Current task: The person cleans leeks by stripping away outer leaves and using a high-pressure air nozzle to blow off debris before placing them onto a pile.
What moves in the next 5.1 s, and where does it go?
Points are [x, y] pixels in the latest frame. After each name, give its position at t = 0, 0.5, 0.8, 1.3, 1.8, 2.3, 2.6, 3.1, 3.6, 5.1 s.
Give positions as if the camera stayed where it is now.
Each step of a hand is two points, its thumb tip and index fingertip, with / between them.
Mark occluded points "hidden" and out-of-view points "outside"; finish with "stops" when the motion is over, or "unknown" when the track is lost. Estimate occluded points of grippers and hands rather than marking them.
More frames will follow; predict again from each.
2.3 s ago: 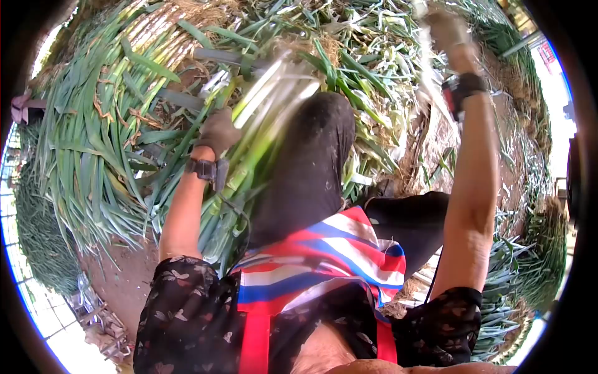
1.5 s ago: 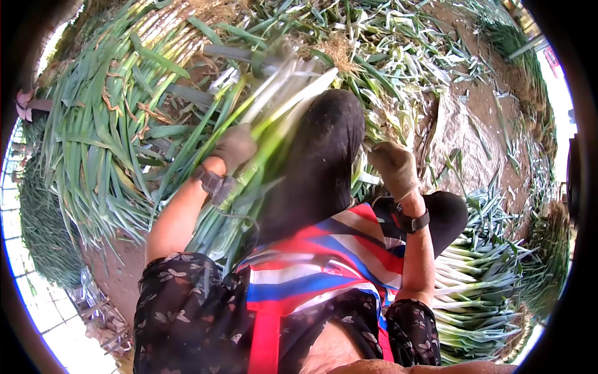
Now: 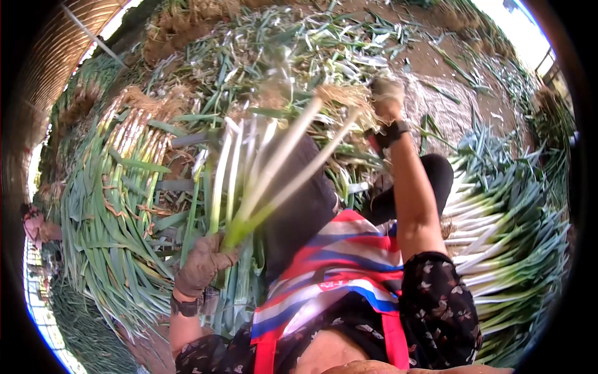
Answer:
bunch of peeled leeks: [266, 192] [407, 184] [450, 255] [453, 331] hidden hidden hidden hidden hidden hidden
bunch of peeled leeks: [256, 164] hidden hidden hidden hidden [250, 182] [251, 172] [238, 171] [267, 170] [274, 179]
left hand: [228, 249]/[240, 237] [327, 236]/[335, 235] [380, 271]/[392, 263] [443, 279]/[466, 268] [331, 130]/[334, 114] [253, 216]/[244, 210] [250, 207]/[247, 204] [246, 219]/[247, 206] [266, 236]/[267, 220] [261, 264]/[275, 248]
right hand: [368, 84]/[369, 87] [321, 225]/[327, 214] [392, 256]/[399, 248] [444, 311]/[459, 299] unknown

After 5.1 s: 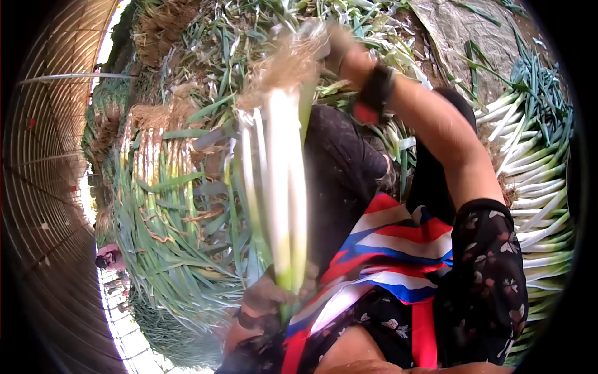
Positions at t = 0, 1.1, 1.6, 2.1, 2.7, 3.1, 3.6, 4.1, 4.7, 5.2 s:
bunch of peeled leeks: [250, 178] [250, 178] [250, 178] [250, 189] [256, 181] [255, 183] [253, 183] [302, 187] [286, 180] [267, 211]
left hand: [292, 301]/[310, 272] [200, 121]/[187, 95] [282, 178]/[283, 174] [267, 226]/[269, 227] [289, 201]/[283, 199] [272, 225]/[247, 211] [266, 222]/[243, 206] [304, 258]/[300, 221] [278, 229]/[295, 222] [286, 278]/[283, 252]

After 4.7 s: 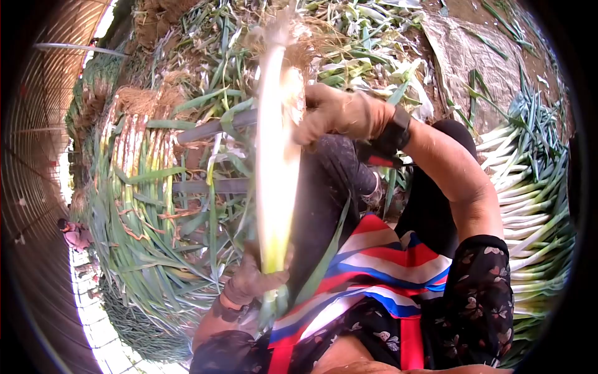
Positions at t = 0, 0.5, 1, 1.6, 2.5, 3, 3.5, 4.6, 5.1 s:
bunch of peeled leeks: [277, 192] [253, 223] [380, 216] hidden hidden hidden hidden hidden hidden
large bundle of unpeeled leeks: [140, 196] [140, 196] [140, 196] [134, 207] [127, 220] [130, 208] [131, 227] [157, 239] [155, 223]
left hand: [266, 245]/[283, 237] [270, 294]/[267, 266] [321, 310]/[334, 286] [231, 142]/[234, 113] [123, 240]/[108, 247] [119, 240]/[116, 241] [141, 247]/[136, 252] [199, 275]/[196, 265] [237, 194]/[216, 178]
right hand: [298, 130]/[295, 118] [359, 47]/[365, 34] [349, 271]/[343, 257] [517, 338]/[515, 347] [395, 215]/[404, 204] [401, 163]/[410, 158] [459, 132]/[465, 130] [383, 207]/[377, 199] [379, 235]/[377, 213]

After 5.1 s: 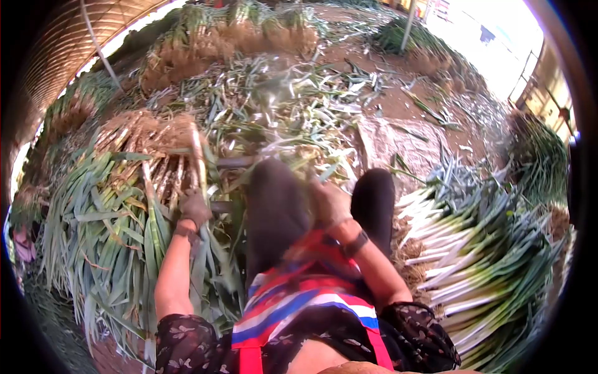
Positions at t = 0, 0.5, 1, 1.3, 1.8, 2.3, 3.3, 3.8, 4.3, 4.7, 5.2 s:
air nozzle with hose: hidden hidden [238, 218] [239, 218] [234, 226] [237, 221] [236, 192] [233, 175] [235, 203] [241, 203] [222, 223]
single leek: [201, 178] [223, 181] [223, 181] [223, 181] [223, 181] [221, 179] [227, 190] [226, 185] [217, 164] [228, 204] [238, 200]
left hand: [208, 208]/[196, 193] [207, 235]/[220, 225] [247, 253]/[247, 245] [217, 245]/[218, 243] [222, 220]/[217, 219] [228, 207]/[220, 203] [231, 237]/[223, 228] [225, 231]/[218, 219] [200, 197]/[209, 196] [233, 258]/[231, 248] [213, 227]/[205, 226]
right hand: [313, 195]/[310, 181] [223, 241]/[216, 235] [228, 234]/[224, 236] [232, 235]/[233, 239] [233, 259]/[231, 260] [230, 256]/[235, 253] [224, 210]/[232, 213] [222, 188]/[224, 194] [227, 227]/[231, 228] [229, 224]/[237, 226] [219, 251]/[226, 250]

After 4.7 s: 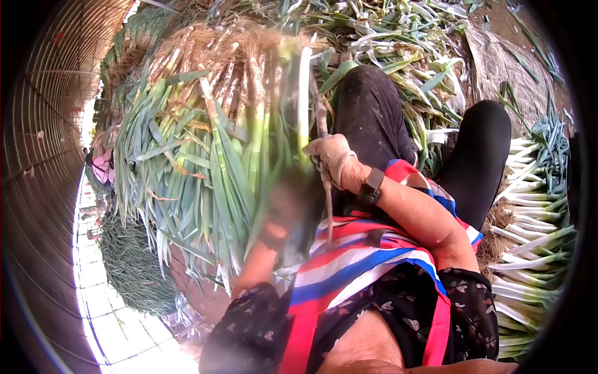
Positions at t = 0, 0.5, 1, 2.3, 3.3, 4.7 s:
air nozzle with hose: [321, 122] [297, 144] [299, 152] [304, 138] [290, 116] [280, 172]
single leek: [303, 126] [322, 112] stops
single leek: [274, 101] [274, 101] [274, 101] [281, 108] [268, 116] [305, 113]
left hand: [310, 188]/[308, 176] [287, 147]/[277, 145] [272, 134]/[276, 136] [287, 132]/[282, 128] [270, 148]/[281, 149] [266, 159]/[255, 156]
right hand: [305, 150]/[315, 153] [292, 180]/[300, 178] [293, 189]/[306, 190] [297, 175]/[309, 176] [280, 140]/[291, 147] [290, 205]/[303, 204]

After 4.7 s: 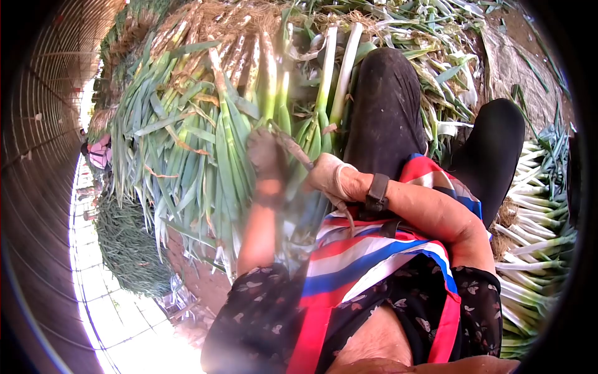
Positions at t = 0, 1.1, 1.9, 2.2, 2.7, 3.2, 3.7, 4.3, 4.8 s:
air nozzle with hose: [295, 150] [301, 136] [296, 118] [294, 123] [288, 70] [289, 93] [330, 117] [297, 118] [289, 125]
single leek: [269, 101] [279, 86] [277, 107] [264, 106] [261, 100] [251, 99] [316, 110] [321, 101] [321, 101]
left hand: [276, 136]/[265, 133] [281, 114]/[273, 113] [276, 152]/[276, 146] [263, 151]/[266, 143] [256, 139]/[264, 146] [250, 132]/[264, 136] [303, 124]/[304, 119] [286, 116]/[284, 114] [285, 133]/[279, 135]
right hand: [305, 186]/[317, 185] [304, 172]/[314, 171] [293, 150]/[305, 150] [291, 155]/[301, 156] [278, 100]/[288, 107] [286, 124]/[301, 126] [311, 152]/[321, 155] [291, 159]/[283, 152] [276, 153]/[282, 156]

